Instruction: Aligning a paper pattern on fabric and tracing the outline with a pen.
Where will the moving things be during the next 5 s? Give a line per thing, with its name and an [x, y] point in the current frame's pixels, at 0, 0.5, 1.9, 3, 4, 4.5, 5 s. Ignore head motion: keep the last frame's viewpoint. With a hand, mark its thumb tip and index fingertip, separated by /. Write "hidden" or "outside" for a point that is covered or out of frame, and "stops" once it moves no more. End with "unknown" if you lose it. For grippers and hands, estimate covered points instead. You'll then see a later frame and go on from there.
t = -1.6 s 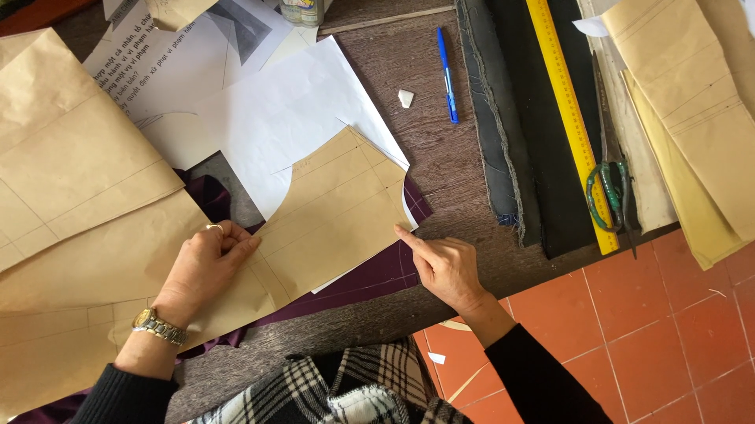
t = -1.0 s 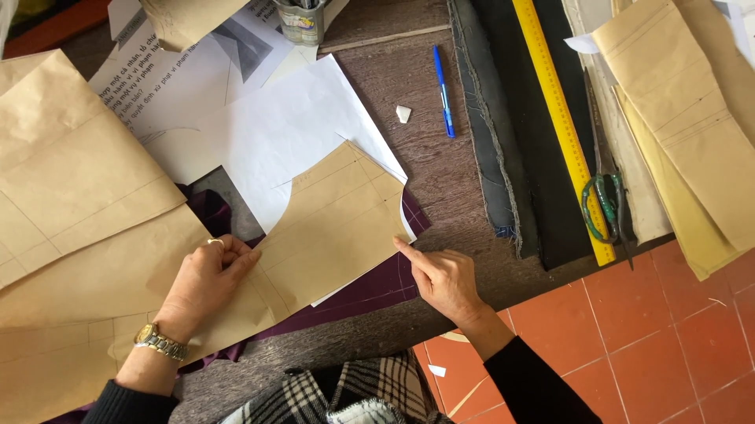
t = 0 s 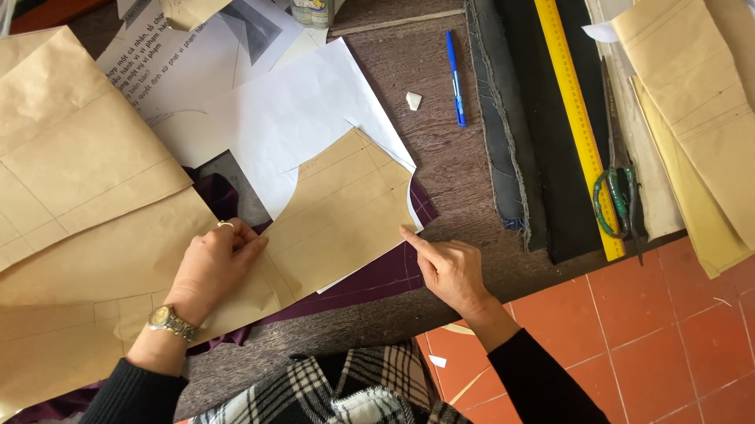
long brown paper pattern piece: [287, 256] [286, 256] [213, 300] stops
large folded brown paper sheets: [83, 188] [83, 188] [83, 188] outside [47, 223] stops
left hand: [265, 244]/[254, 247] [264, 245]/[261, 225] [348, 255]/[339, 217] outside unknown
right hand: [426, 247]/[403, 227] [426, 247]/[403, 228] [326, 196]/[324, 155] [319, 205]/[321, 158] [319, 201]/[323, 157] [316, 202]/[324, 158] [322, 203]/[324, 159]

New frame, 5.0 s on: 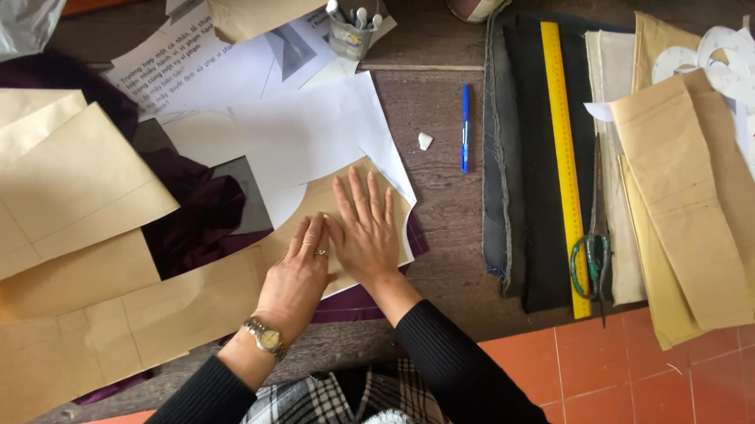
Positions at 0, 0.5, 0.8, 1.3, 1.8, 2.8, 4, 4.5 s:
long brown paper pattern piece: [218, 297] [229, 290] [231, 296] [224, 295] [221, 293] [226, 295] [233, 291] [235, 290]
left hand: [331, 284]/[325, 229] [336, 278]/[343, 221] [342, 280]/[349, 225] [341, 280]/[347, 226] [317, 274]/[316, 237] [280, 254]/[253, 242] [284, 251]/[257, 252] [283, 250]/[257, 252]
right hand: [325, 219]/[335, 179] [359, 232]/[355, 192] [389, 232]/[377, 204] [388, 249]/[380, 214] [388, 249]/[380, 213] [387, 258]/[381, 214] [388, 262]/[388, 198] [388, 265]/[388, 199]

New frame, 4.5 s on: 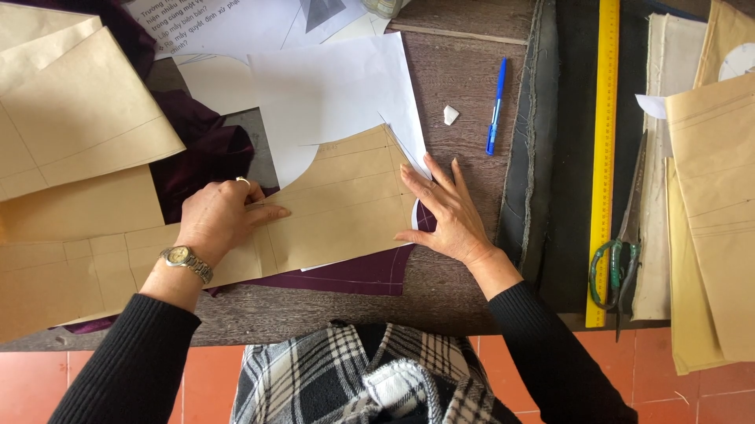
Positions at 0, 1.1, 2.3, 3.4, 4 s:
right hand: [391, 242]/[400, 172] [391, 242]/[416, 159] [403, 236]/[410, 198] stops

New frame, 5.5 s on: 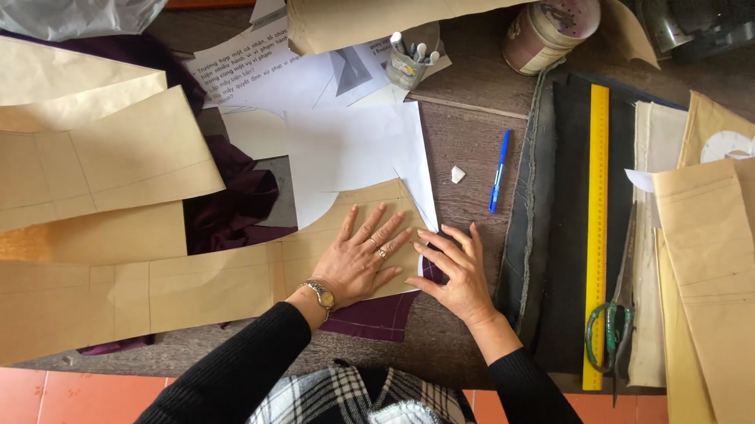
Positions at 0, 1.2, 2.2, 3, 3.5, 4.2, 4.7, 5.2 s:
blue ballpoint pen: [499, 171] [499, 171] [503, 141] [374, 165] [367, 167] [370, 167] [378, 164] [392, 157]
left hand: [404, 271]/[414, 229] [374, 261]/[410, 231] [379, 244]/[407, 220] [382, 242]/[408, 221] stops
right hand: [406, 279]/[415, 245] [407, 276]/[417, 244] [506, 147]/[491, 125] [361, 170]/[354, 171] [353, 171]/[348, 173] [358, 170]/[352, 172] [366, 164]/[361, 170] [382, 159]/[376, 164]

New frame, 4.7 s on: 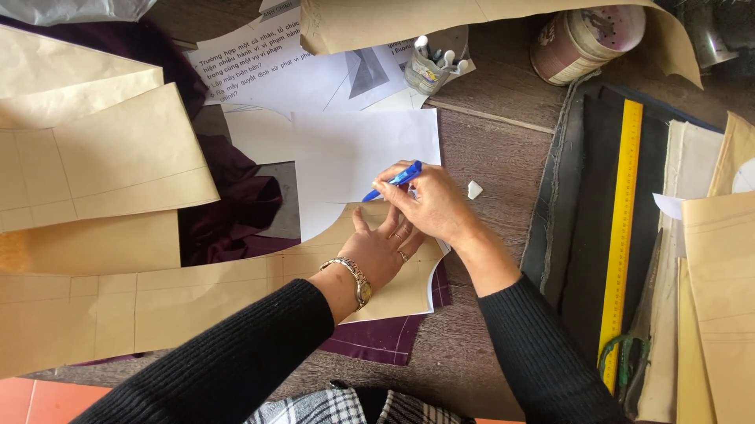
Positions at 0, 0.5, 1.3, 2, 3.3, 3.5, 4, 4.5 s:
blue ballpoint pen: [393, 181] [409, 174] [416, 175] [415, 175] [455, 175] [459, 193] [459, 202] [455, 196]
right hand: [380, 181]/[373, 186] [397, 176]/[390, 180] [400, 177]/[396, 181] [400, 175]/[396, 181] [438, 176]/[432, 180] [446, 190]/[438, 192] [445, 197]/[439, 197] [441, 194]/[435, 192]

